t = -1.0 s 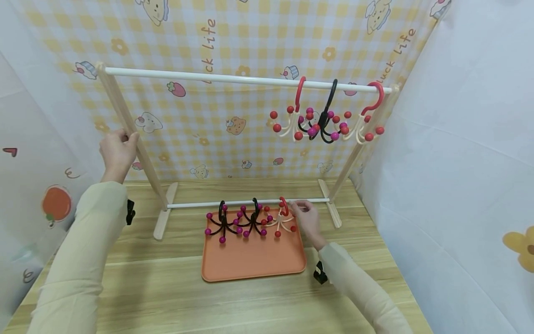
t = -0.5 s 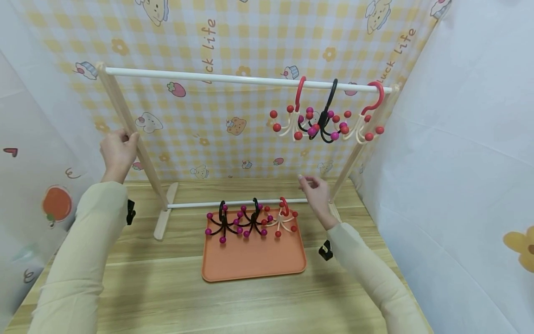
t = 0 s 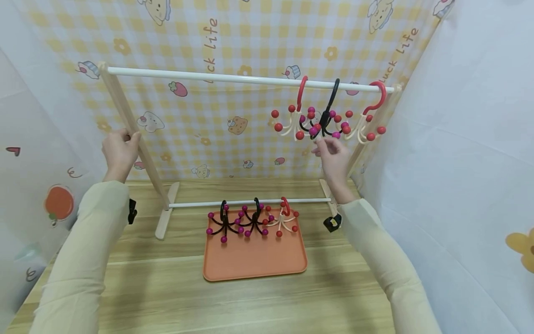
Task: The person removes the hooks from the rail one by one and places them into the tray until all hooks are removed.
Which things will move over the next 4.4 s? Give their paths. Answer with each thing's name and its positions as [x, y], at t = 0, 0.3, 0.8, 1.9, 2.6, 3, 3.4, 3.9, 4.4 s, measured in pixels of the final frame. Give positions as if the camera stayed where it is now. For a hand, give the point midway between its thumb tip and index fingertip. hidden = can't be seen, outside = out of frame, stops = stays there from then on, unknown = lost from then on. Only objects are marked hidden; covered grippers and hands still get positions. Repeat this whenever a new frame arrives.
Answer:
cream multi-prong hanger with red hook and balls: [295, 118] [295, 118] [295, 118] [295, 118] [291, 111] [283, 125] [276, 145] [269, 167] [256, 190]
right hand: [315, 138] [313, 116] [298, 99] [297, 91] [296, 86] [289, 103] [281, 124] [272, 148] [257, 175]

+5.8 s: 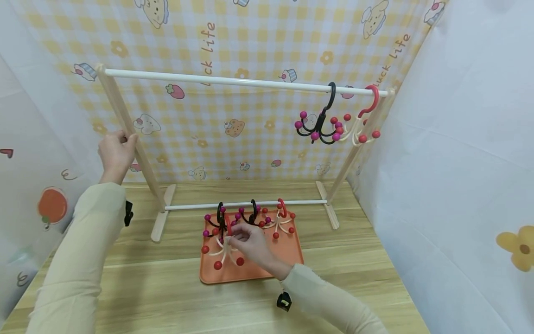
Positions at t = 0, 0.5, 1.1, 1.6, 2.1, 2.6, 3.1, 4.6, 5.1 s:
right hand: [223, 239] [216, 248] [212, 252] [208, 253] [224, 229] [257, 185] [289, 148] [325, 97] [327, 95]

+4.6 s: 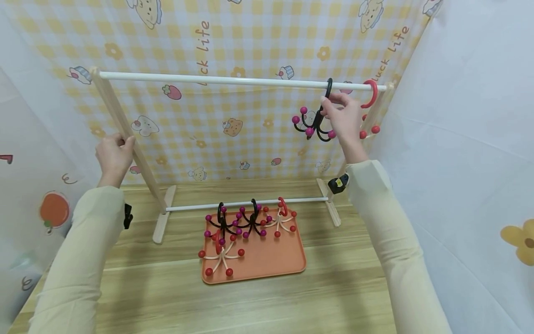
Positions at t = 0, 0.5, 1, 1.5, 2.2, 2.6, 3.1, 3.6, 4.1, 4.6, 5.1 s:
black multi-prong hanger with magenta balls: [318, 119] [319, 119] [319, 118] [317, 113] [305, 135] [300, 145] [294, 163] [287, 180] [283, 198] [275, 214] [266, 232]
right hand: [323, 94] [325, 91] [326, 90] [325, 85] [312, 108] [307, 121] [299, 140] [291, 159] [286, 177] [277, 195] [267, 218]

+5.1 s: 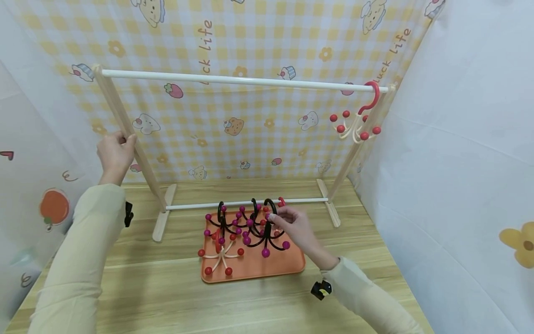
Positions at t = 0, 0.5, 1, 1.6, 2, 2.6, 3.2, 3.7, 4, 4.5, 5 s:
black multi-prong hanger with magenta balls: [267, 232] [258, 244] [254, 248] stops
right hand: [268, 217] [257, 235] [252, 243] [250, 244] [249, 247] [251, 246] [279, 211] [305, 183] [320, 172] [340, 153] [363, 126]

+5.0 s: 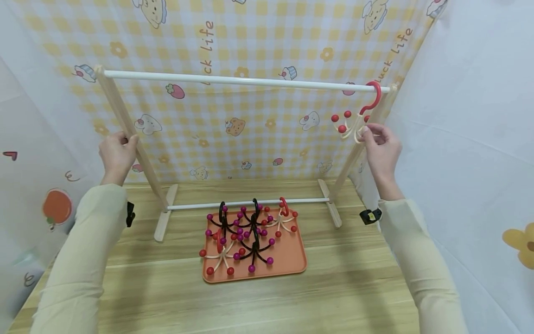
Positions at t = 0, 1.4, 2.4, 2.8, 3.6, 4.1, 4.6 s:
cream multi-prong hanger with red hook and balls: [359, 120] [359, 120] [361, 114] [357, 122] [339, 152] [327, 171] [319, 187]
right hand: [364, 126] [370, 96] [375, 87] [374, 96] [351, 132] [337, 152] [327, 169]

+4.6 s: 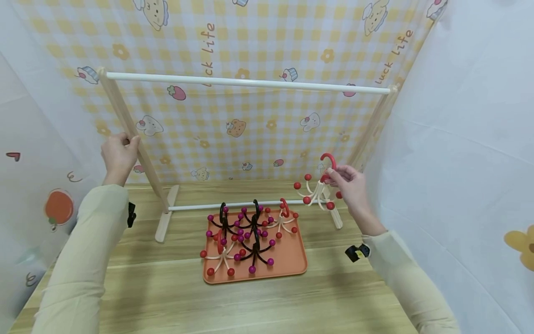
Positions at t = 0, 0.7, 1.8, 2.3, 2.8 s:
cream multi-prong hanger with red hook and balls: [320, 188] [307, 213] [290, 242] [288, 246] [288, 247]
right hand: [327, 170] [313, 197] [295, 229] [291, 234] [289, 239]

